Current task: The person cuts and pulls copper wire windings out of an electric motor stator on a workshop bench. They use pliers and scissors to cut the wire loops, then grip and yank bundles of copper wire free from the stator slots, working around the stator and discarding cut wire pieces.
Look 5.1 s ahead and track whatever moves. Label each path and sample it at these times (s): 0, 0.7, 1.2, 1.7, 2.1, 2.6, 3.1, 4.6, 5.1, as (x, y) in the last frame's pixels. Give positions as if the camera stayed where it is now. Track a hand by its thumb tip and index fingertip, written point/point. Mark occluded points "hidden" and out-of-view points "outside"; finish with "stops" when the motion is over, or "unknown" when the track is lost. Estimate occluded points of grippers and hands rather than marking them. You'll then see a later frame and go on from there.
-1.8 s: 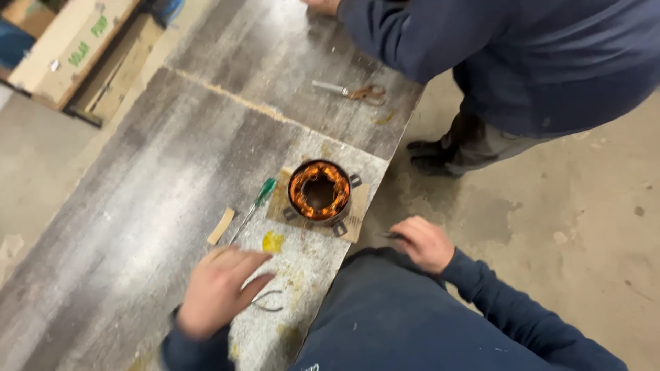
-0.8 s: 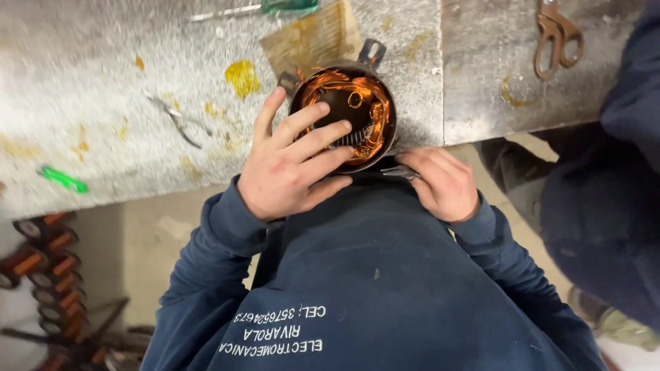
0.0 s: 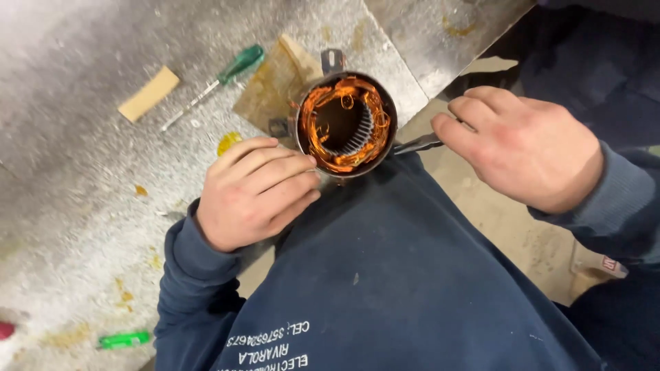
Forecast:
red-handled needle-nose pliers: (423, 143) (392, 147) (391, 150) (390, 153) (389, 155) (391, 153) (387, 150) (403, 140) (398, 144)
left hand: (312, 184)/(309, 171) (316, 211)/(319, 192) (314, 216)/(318, 195) (335, 213)/(343, 191) (346, 183)/(364, 164) (343, 182)/(370, 157) (343, 179)/(369, 156) (338, 179)/(365, 158) (333, 180)/(363, 158)
right hand: (469, 134)/(440, 114) (426, 154)/(437, 139) (422, 154)/(435, 138) (431, 132)/(447, 138) (435, 133)/(441, 113) (437, 141)/(447, 122) (434, 143)/(446, 126) (449, 104)/(455, 97) (431, 113)/(438, 103)

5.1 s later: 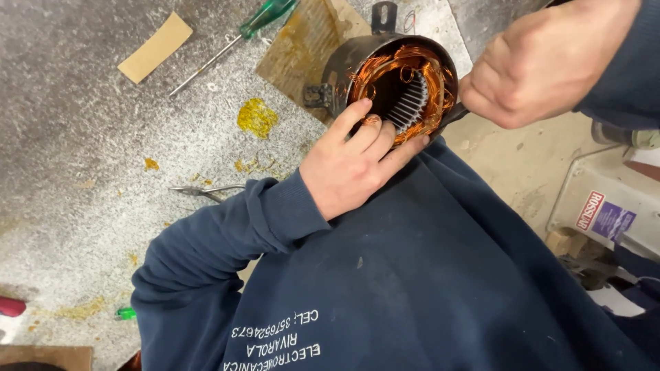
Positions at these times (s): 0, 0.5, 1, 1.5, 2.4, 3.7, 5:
red-handled needle-nose pliers: (454, 114) (628, 134) (483, 193) (425, 202) (407, 192) (446, 161) (458, 144)
left hand: (387, 155)/(425, 132) (387, 162)/(423, 138) (414, 191)/(444, 164) (427, 221)/(440, 209) (198, 112)/(199, 98) (365, 155)/(374, 128) (393, 161)/(404, 129)
right hand: (499, 80)/(512, 68) (607, 130)/(583, 105) (490, 186)/(490, 174) (428, 205)/(430, 187) (417, 198)/(409, 177) (457, 173)/(445, 156) (457, 156)/(447, 131)

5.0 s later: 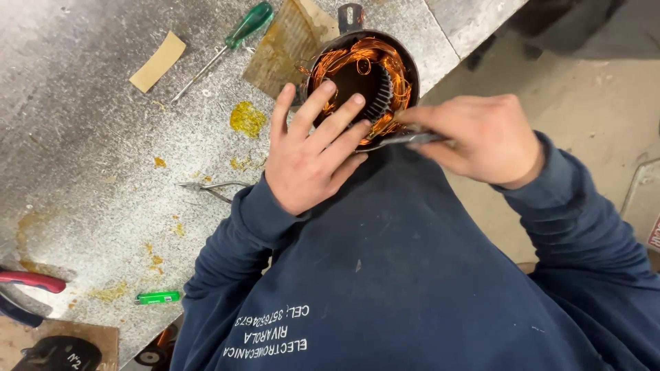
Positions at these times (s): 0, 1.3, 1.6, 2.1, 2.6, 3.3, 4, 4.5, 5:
motor stator with copper windings: (362, 89) (358, 91) (360, 90) (362, 91) (365, 87) (355, 83) (349, 77) (349, 77) (345, 71)
red-handled needle-nose pliers: (418, 138) (402, 127) (404, 128) (407, 130) (408, 126) (436, 138) (433, 179) (468, 145) (420, 123)
left hand: (361, 158)/(364, 126) (361, 157)/(362, 131) (361, 157)/(361, 130) (363, 157)/(367, 137) (356, 146)/(367, 129) (356, 151)/(363, 127) (288, 154)/(286, 143) (281, 138)/(281, 120) (347, 133)/(352, 112)
right hand: (420, 150)/(404, 125) (458, 122)/(439, 112) (458, 124)/(443, 116) (429, 139)/(434, 121) (422, 138)/(427, 126) (439, 149)/(439, 141) (441, 188)/(421, 164) (485, 151)/(463, 123) (438, 124)/(451, 106)

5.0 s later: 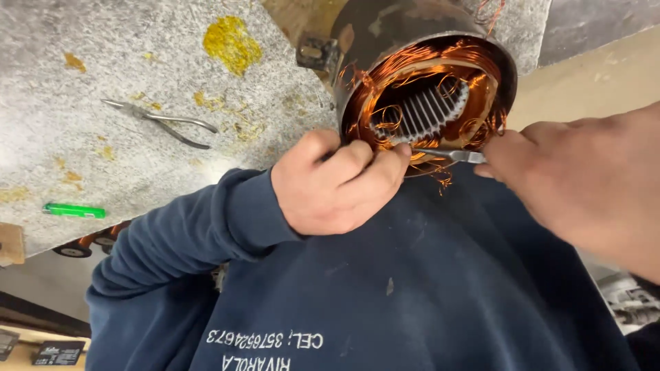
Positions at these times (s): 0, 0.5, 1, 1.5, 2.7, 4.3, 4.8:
motor stator with copper windings: (425, 88) (413, 80) (412, 76) (419, 73) (407, 85) (406, 108) (406, 108)
red-handled needle-nose pliers: (464, 157) (458, 146) (454, 151) (464, 149) (494, 101) hidden hidden
left hand: (381, 158)/(403, 143) (366, 163)/(386, 158) (373, 167)/(383, 161) (384, 164)/(394, 139) (374, 149)/(387, 125) (397, 211)/(396, 205) (378, 214)/(379, 211)
right hand: (486, 174)/(511, 156) (539, 168)/(522, 150) (496, 171)/(519, 147) (475, 171)/(490, 146) (480, 125)/(495, 126) unknown

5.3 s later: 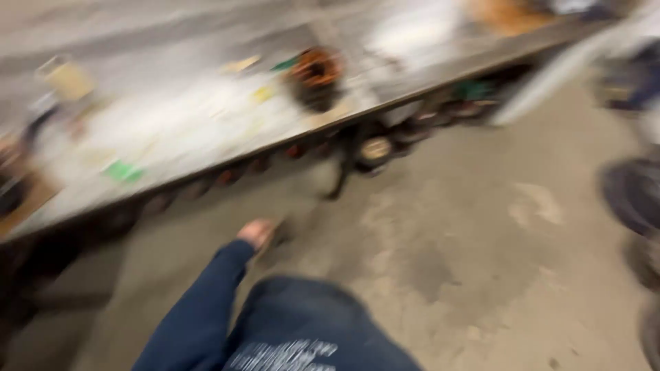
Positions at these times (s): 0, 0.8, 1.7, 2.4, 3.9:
red-handled needle-nose pliers: hidden (375, 179) (391, 77) (396, 78) (390, 76)
left hand: (275, 233)/(276, 226) (249, 125)/(245, 95) (257, 119)/(240, 91) (245, 121)/(238, 98) (251, 111)/(257, 99)

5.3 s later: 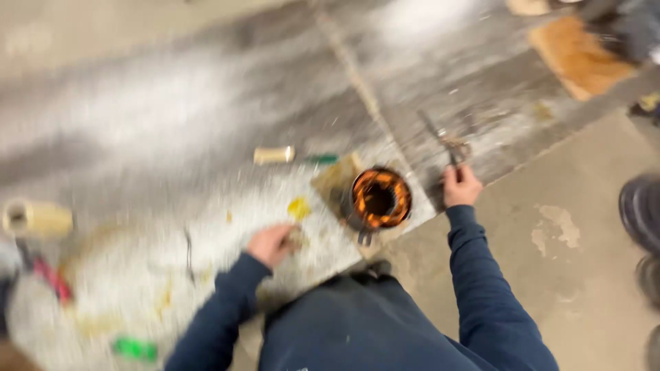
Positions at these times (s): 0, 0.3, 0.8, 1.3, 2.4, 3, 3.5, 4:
red-handled needle-nose pliers: (456, 163) (455, 164) (426, 170) (422, 190) stops
left hand: (296, 247)/(299, 229) (300, 244)/(299, 225) (305, 237)/(308, 234) (299, 230)/(300, 227) unknown
right hand: (455, 166)/(456, 170) (447, 166)/(445, 170) (426, 176)/(432, 173) (431, 206)/(436, 193) (287, 283)/(274, 252) (279, 269)/(267, 225) (286, 287)/(265, 254) (274, 276)/(266, 230)

